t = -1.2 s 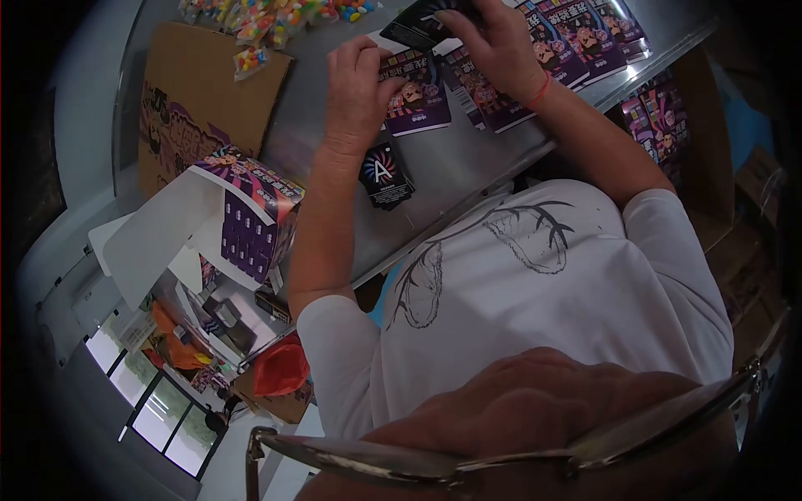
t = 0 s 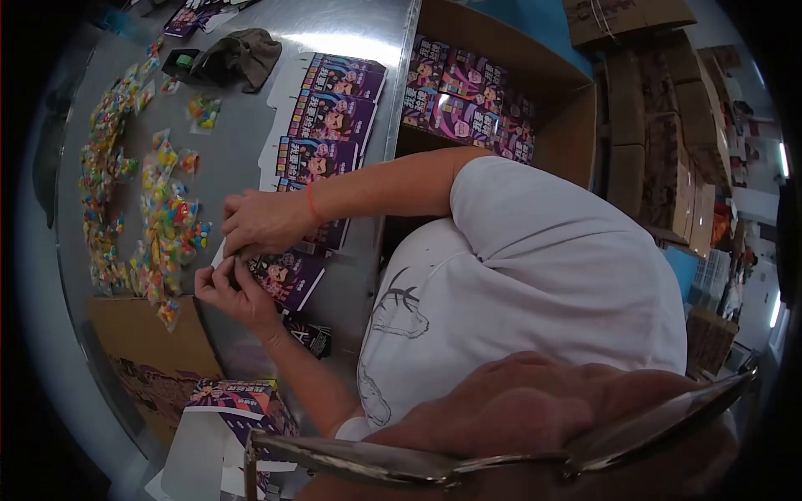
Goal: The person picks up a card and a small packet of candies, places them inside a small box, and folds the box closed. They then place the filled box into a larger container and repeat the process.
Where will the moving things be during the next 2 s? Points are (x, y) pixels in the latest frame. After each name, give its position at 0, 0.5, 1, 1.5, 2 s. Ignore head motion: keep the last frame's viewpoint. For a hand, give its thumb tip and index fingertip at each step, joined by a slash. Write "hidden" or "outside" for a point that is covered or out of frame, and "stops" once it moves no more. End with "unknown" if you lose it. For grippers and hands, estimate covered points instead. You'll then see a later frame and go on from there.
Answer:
small purple printed box: (278, 274) (258, 268) (248, 282) (212, 289) (228, 283)
left hand: (235, 261)/(229, 258) (242, 271)/(225, 264) (233, 284)/(227, 272) (224, 297)/(217, 288) (241, 296)/(229, 289)
right hand: (248, 263)/(231, 259) (227, 243)/(206, 242) (240, 261)/(237, 260) (226, 270)/(208, 260) (239, 266)/(226, 255)

